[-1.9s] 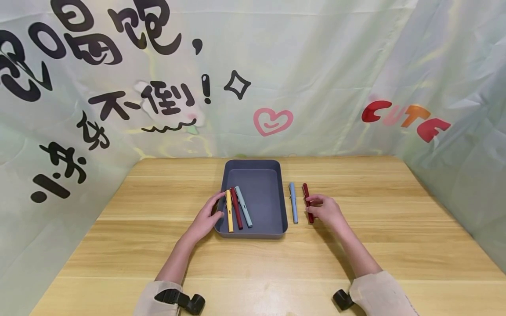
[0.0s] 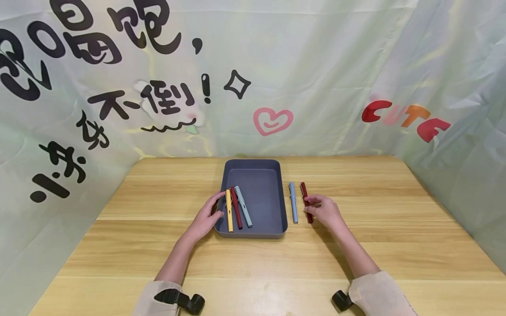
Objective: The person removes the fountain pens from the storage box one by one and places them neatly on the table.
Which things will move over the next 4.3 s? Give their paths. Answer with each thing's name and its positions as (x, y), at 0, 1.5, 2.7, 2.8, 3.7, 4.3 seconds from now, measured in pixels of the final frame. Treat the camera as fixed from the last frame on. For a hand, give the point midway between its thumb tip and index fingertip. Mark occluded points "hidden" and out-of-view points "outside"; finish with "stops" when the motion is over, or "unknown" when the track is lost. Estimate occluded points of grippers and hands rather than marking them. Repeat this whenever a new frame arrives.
right hand: (310, 205) (288, 196) (245, 208) (245, 208) (246, 210) (250, 208)

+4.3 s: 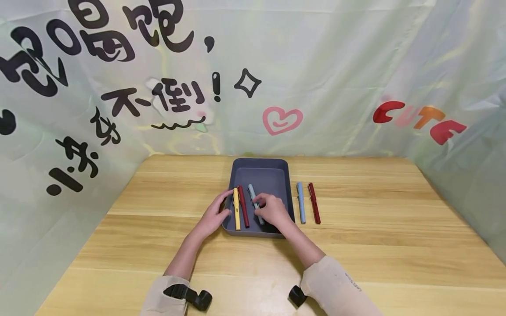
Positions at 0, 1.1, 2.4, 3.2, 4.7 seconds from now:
gray-green fountain pen: (256, 205) (257, 205) (270, 199) (284, 198) (312, 198)
right hand: (257, 208) (258, 208) (272, 202) (287, 201) (315, 201)

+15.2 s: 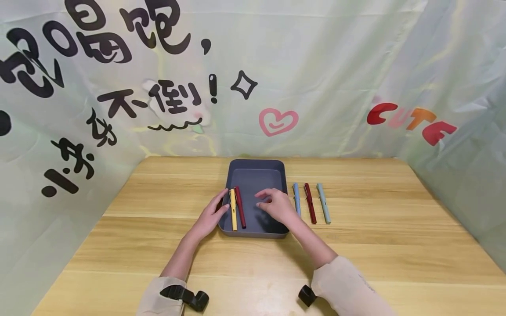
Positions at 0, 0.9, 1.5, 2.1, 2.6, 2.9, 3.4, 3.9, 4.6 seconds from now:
right hand: (260, 202) (241, 211) (243, 211) (246, 210) (245, 212) (244, 212) (248, 209) stops

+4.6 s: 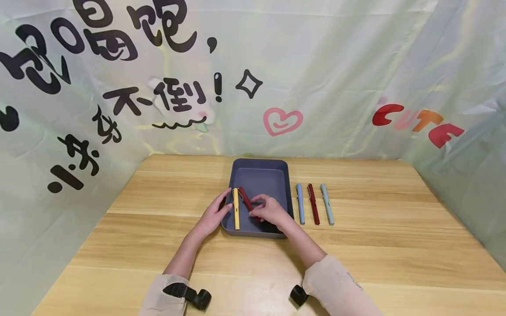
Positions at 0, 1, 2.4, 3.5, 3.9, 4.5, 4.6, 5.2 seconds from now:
dark red fountain pen: (251, 205) (253, 202) (274, 198) (294, 195) (302, 194) (313, 195) (314, 195) (326, 195)
right hand: (254, 208) (256, 208) (279, 205) (300, 204) (309, 204) (319, 203) (321, 203) (332, 203)

